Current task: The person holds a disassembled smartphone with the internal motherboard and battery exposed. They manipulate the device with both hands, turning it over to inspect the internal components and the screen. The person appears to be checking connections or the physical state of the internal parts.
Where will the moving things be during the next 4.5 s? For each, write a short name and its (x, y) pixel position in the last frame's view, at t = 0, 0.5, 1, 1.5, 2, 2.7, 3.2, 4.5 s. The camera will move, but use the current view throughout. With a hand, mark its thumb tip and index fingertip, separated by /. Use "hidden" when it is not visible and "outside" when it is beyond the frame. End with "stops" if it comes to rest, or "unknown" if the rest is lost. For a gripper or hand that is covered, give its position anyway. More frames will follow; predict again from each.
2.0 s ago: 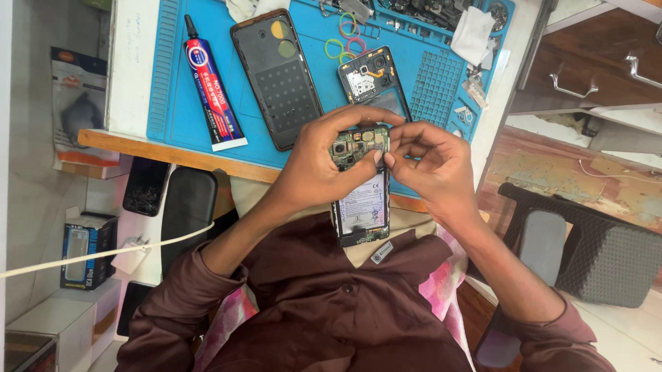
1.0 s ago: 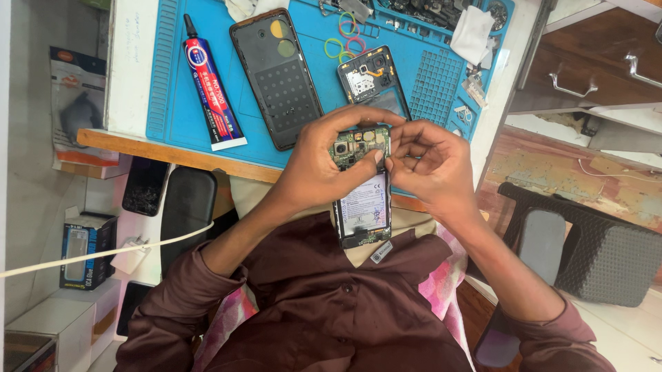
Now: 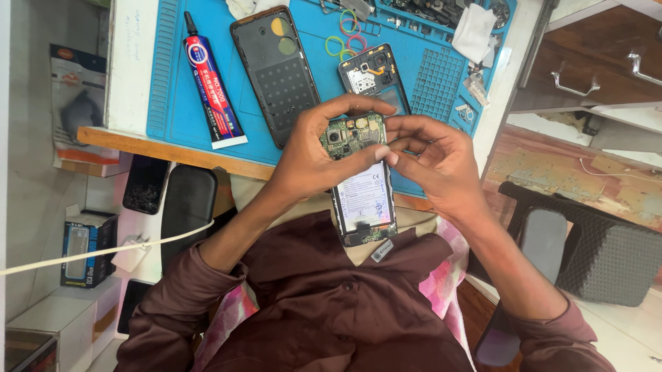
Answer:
left hand: (385, 154)/(388, 112) (379, 152)/(380, 111) (371, 147)/(379, 110) (374, 158)/(376, 118) (377, 160)/(380, 120) (374, 159)/(371, 116) (379, 163)/(382, 123) (371, 153)/(366, 120)
right hand: (388, 156)/(387, 125) (384, 164)/(381, 123) (380, 166)/(380, 123) (383, 160)/(378, 128) (383, 164)/(382, 131) (382, 162)/(378, 126) (384, 168)/(380, 133) (379, 169)/(375, 130)

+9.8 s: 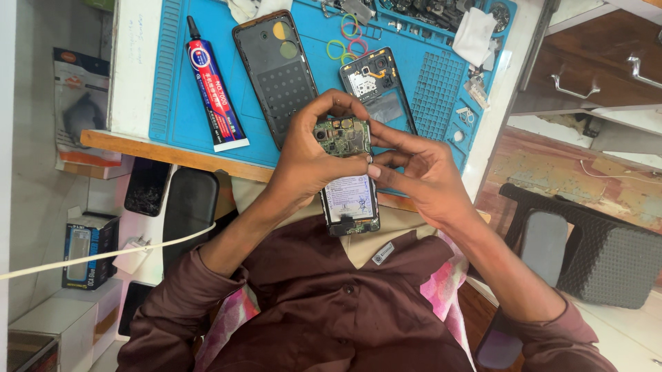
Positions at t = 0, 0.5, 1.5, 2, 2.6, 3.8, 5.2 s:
opened smartphone with exposed motherboard and battery: (346, 178) (353, 165) stops
left hand: (375, 166)/(364, 118) (375, 159)/(370, 88) (375, 150)/(367, 97) (372, 152)/(366, 99) (375, 151)/(368, 100) (376, 161)/(359, 104) (374, 167)/(364, 105)
right hand: (373, 174)/(370, 127) (378, 169)/(380, 115) (378, 170)/(381, 117) (377, 172)/(379, 118) (381, 166)/(384, 115) (374, 170)/(375, 117) (377, 174)/(378, 117)

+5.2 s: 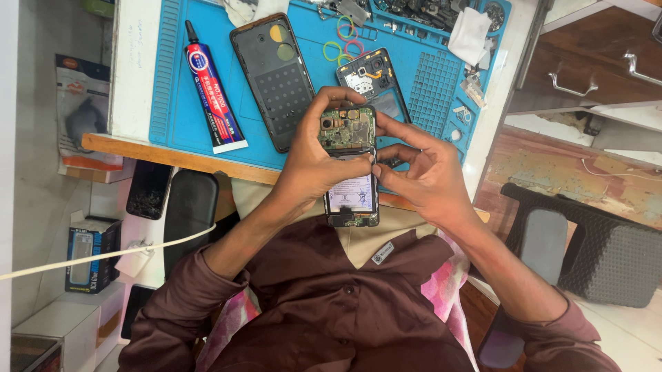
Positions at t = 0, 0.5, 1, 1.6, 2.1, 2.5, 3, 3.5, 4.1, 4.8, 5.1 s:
left hand: (371, 165)/(360, 104) (372, 166)/(366, 108) (372, 161)/(363, 106) (372, 167)/(362, 104) (373, 159)/(363, 104) (375, 161)/(363, 104) (372, 157)/(363, 100) (369, 151)/(362, 101) (369, 151)/(361, 102) (369, 151)/(358, 109) (370, 141)/(360, 90)

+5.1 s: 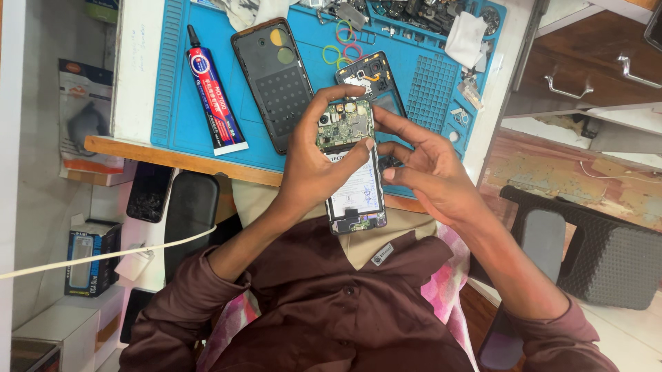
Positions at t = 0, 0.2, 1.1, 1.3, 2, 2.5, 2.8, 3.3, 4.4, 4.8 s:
opened smartphone with exposed motherboard and battery: (351, 166) (352, 166) (351, 163) (352, 163) (350, 143) (381, 151) (388, 154) (404, 164) (417, 157) (416, 156)
left hand: (369, 142)/(359, 92) (372, 144)/(363, 95) (379, 155)/(369, 93) (379, 155)/(370, 95) (358, 116)/(336, 73) (365, 129)/(358, 116) (377, 149)/(374, 119) (377, 160)/(380, 142) (363, 166)/(383, 148) (363, 167)/(379, 146)
right hand: (384, 176)/(372, 112) (374, 175)/(372, 112) (381, 181)/(378, 111) (380, 178)/(375, 112) (385, 174)/(376, 122) (427, 151)/(413, 117) (432, 125)/(412, 114) (422, 122)/(411, 112) (441, 110)/(430, 101) (440, 111)/(428, 102)

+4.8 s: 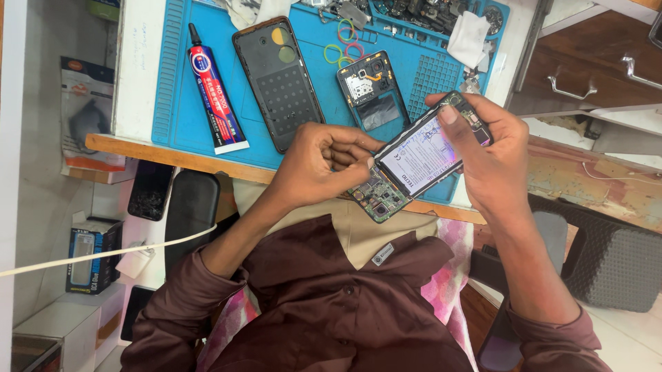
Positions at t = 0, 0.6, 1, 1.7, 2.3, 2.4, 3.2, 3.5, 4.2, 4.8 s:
left hand: (366, 168)/(383, 147) (373, 172)/(376, 156) (372, 166)/(377, 158) (368, 164)/(381, 155) (369, 170)/(376, 161) (367, 169)/(374, 163) (371, 170)/(375, 160) (367, 171)/(373, 158) (370, 174)/(362, 169) (370, 167)/(367, 166)
right hand: (444, 113)/(432, 103) (437, 117)/(427, 107) (438, 115)/(425, 107) (443, 114)/(430, 104) (438, 115)/(426, 105) (438, 114)/(425, 106) (438, 114)/(426, 105) (434, 115)/(423, 105) (429, 119)/(418, 111) (430, 118)/(421, 109)

